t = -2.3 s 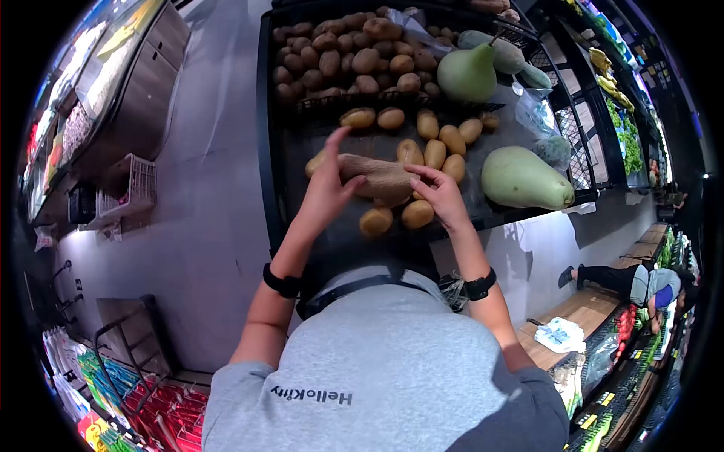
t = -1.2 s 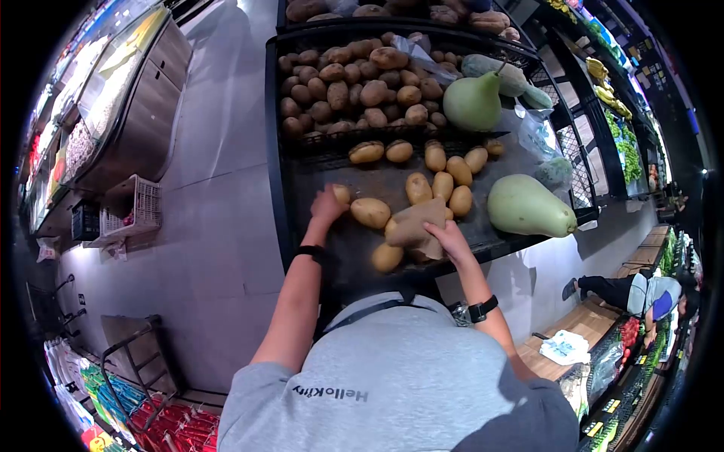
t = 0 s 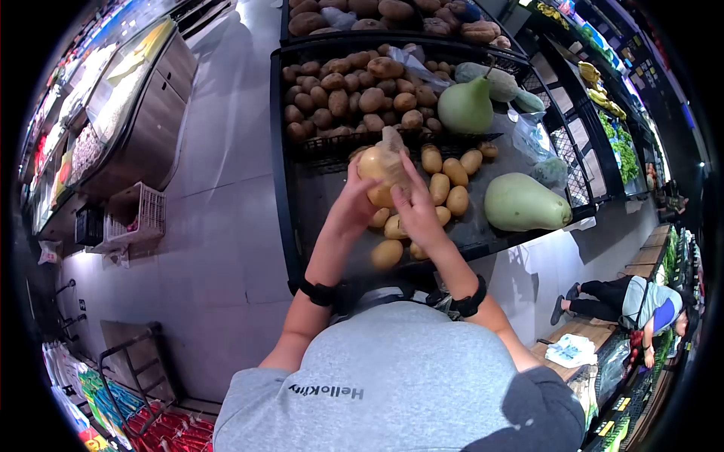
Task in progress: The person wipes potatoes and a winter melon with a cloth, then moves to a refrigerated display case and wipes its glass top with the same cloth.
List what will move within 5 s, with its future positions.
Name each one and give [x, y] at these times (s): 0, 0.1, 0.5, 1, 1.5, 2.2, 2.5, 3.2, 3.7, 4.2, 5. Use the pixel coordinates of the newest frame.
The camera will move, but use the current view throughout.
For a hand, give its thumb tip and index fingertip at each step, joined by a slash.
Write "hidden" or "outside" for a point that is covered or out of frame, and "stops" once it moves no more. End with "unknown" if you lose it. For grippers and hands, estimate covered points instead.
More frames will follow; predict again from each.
tan cloth: [393, 156] [397, 151] [403, 145] [421, 169] [410, 145] [416, 155] [440, 152] [419, 152] [418, 157] [428, 224] [444, 169]
pear-shaped yellow potato: [374, 167] [375, 166] [391, 186] [394, 169] [374, 157] [395, 176] [405, 176] [391, 177] [394, 175] [408, 187] [405, 181]
left hand: [368, 165]/[377, 151] [385, 176]/[377, 147] [409, 200]/[386, 142] [410, 199]/[377, 137] [399, 183]/[355, 136] [404, 194]/[390, 145] [412, 198]/[390, 140] [408, 199]/[374, 141] [398, 193]/[389, 144] [419, 216]/[391, 151] [417, 210]/[391, 147]
right hand: [393, 181]/[390, 165] [393, 184]/[391, 158] [397, 171]/[391, 146] [428, 152]/[404, 149] [403, 207]/[379, 162] [417, 176]/[423, 147] [458, 159]/[438, 142] [425, 179]/[418, 156] [408, 182]/[418, 146] [442, 169]/[407, 163] [444, 185]/[444, 160]

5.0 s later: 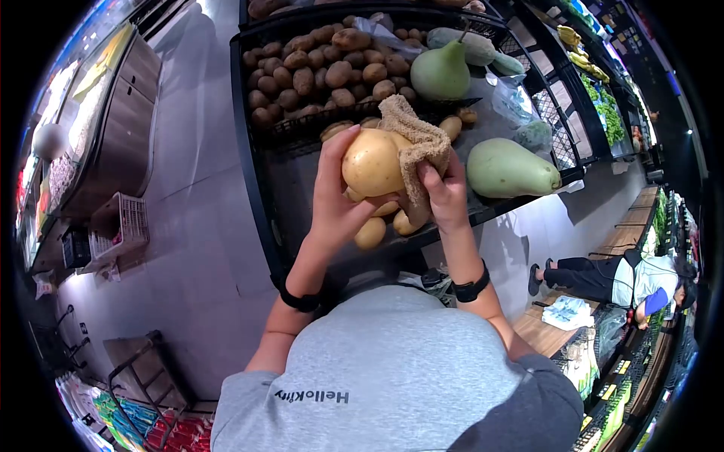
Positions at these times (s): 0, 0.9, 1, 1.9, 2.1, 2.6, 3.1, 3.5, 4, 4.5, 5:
tan cloth: [419, 145] [428, 152] [428, 154] [443, 163] [446, 165] [422, 159] [409, 184] [418, 147] [409, 148] [418, 145] [468, 142]
pear-shaped yellow potato: [376, 162] [393, 155] [393, 156] [397, 166] [396, 171] [359, 170] [365, 173] [381, 168] [397, 201] [406, 194] [433, 172]
left hand: [392, 191]/[356, 125] [397, 184]/[402, 164] [396, 180]/[398, 168] [406, 214]/[388, 131] [415, 215]/[392, 129] [383, 205]/[351, 122] [403, 212]/[355, 138] [402, 189]/[365, 135] [409, 218]/[390, 161] [405, 205]/[397, 147] [424, 231]/[417, 160]
right hand: [421, 163]/[419, 134] [415, 185]/[430, 120] [415, 186]/[430, 120] [418, 198]/[448, 132] [426, 203]/[446, 137] [411, 198]/[418, 143] [401, 180]/[389, 159] [437, 171]/[415, 144] [411, 169]/[394, 159] [459, 182]/[399, 149] [464, 210]/[440, 141]

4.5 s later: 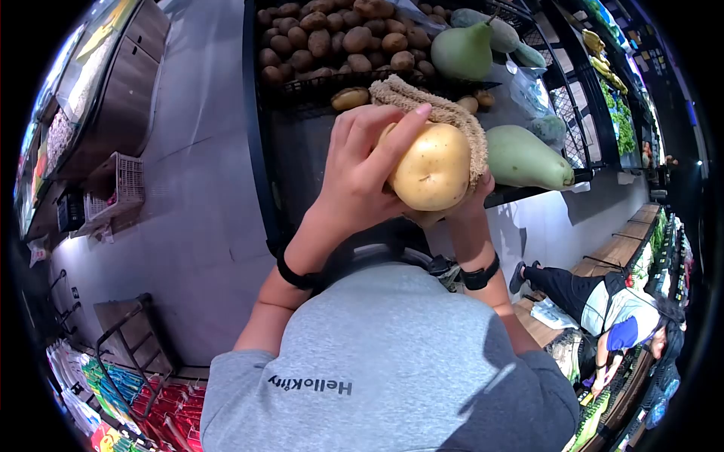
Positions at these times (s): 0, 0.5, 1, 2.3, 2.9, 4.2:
tan cloth: [447, 115] [499, 121] [521, 142] [495, 131] [466, 149] [467, 168]
pear-shaped yellow potato: [429, 165] [463, 145] [477, 155] [465, 161] [429, 175] [426, 176]
left hand: [425, 177]/[430, 111] [450, 207]/[455, 127] [444, 199]/[455, 164] [336, 102]/[343, 107] [419, 205]/[456, 130] [451, 219]/[432, 121]
right hand: [489, 160]/[423, 117] [490, 191]/[466, 115] [497, 217]/[503, 128] [511, 218]/[461, 122] [489, 177]/[424, 122] [420, 208]/[404, 147]

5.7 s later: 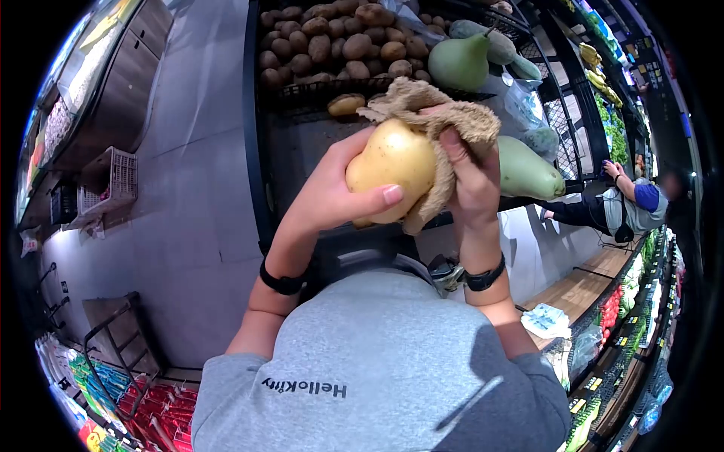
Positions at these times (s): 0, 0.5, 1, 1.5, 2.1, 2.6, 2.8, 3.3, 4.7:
tan cloth: [447, 130] [464, 165] [444, 138] [442, 164] [428, 163] [387, 156] [415, 137] [411, 172] [458, 132]
pear-shaped yellow potato: [391, 169] [422, 177] [405, 169] [428, 143] [425, 122] [358, 74] [335, 99] [316, 137] hidden
oval yellow potato: [381, 103] [381, 103] [381, 103] [381, 103] [381, 103] [381, 103] [381, 103] [381, 103] [391, 87]
left hand: [403, 191]/[406, 135] [380, 175]/[410, 145] [395, 193]/[405, 161] [365, 190]/[400, 155] [395, 205]/[411, 133] [351, 107]/[337, 96] [328, 136]/[312, 108] [320, 163]/[300, 145] [397, 91]/[389, 77]
right hand: [434, 133]/[432, 106] [470, 225]/[451, 132] [445, 137]/[434, 103] [395, 213]/[416, 115] [405, 193]/[408, 143] [383, 170]/[382, 134] [431, 131]/[423, 120] [416, 156]/[409, 151] [481, 139]/[466, 121]

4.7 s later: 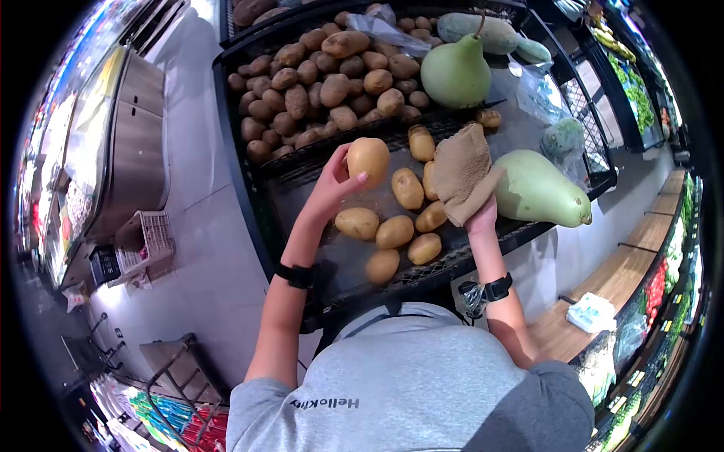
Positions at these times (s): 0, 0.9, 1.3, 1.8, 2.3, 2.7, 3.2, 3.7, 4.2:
tan cloth: [464, 172] [450, 280] [437, 295] [438, 287] [439, 314] [412, 340] [408, 367] [389, 341] [375, 351]
oval yellow potato: [368, 162] [422, 322] [414, 326] [405, 337] [388, 374] [366, 371] [362, 405] [348, 346] [350, 334]
left hand: [372, 171]/[365, 143] [417, 320]/[425, 296] [420, 327]/[404, 293] [420, 341]/[396, 297] [370, 382]/[384, 305] [332, 380]/[356, 288] [388, 416]/[333, 323] [331, 346]/[342, 278] [304, 311]/[351, 279]
right hand: [491, 174]/[471, 157] [446, 245]/[408, 248] [436, 277]/[398, 255] [451, 275]/[428, 246] [461, 325]/[437, 287] [373, 374]/[415, 310] [404, 372]/[408, 352] [357, 378]/[378, 291] [359, 364]/[380, 328]

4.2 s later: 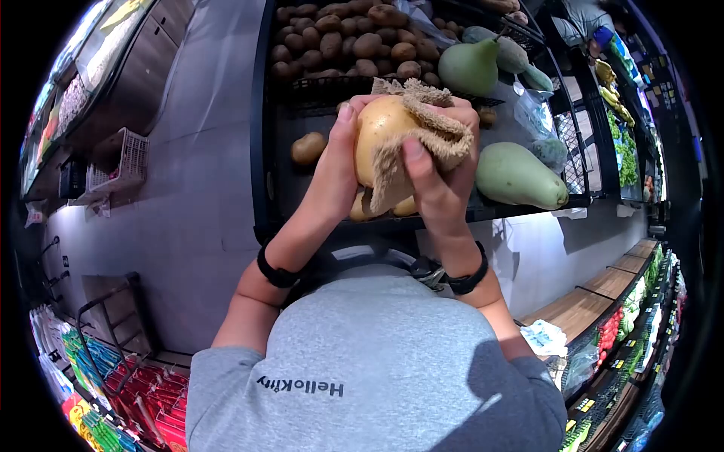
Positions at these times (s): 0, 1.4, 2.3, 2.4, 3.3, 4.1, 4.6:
tan cloth: [421, 130] [427, 156] [422, 163] [419, 162] [409, 150] [419, 199] [432, 208]
oval yellow potato: [385, 136] [386, 137] [389, 146] [389, 143] [369, 148] [318, 168] [321, 179]
left hand: [351, 99]/[393, 101] [364, 107]/[402, 96] [362, 101]/[383, 94] [385, 131]/[395, 114] [364, 115]/[387, 121] [329, 164]/[316, 154] [328, 181]/[317, 158]
right hand: [403, 138]/[428, 110] [400, 160]/[427, 113] [355, 196]/[438, 114] [359, 189]/[424, 117] [363, 190]/[408, 110] [417, 175]/[410, 169] [437, 188]/[432, 180]

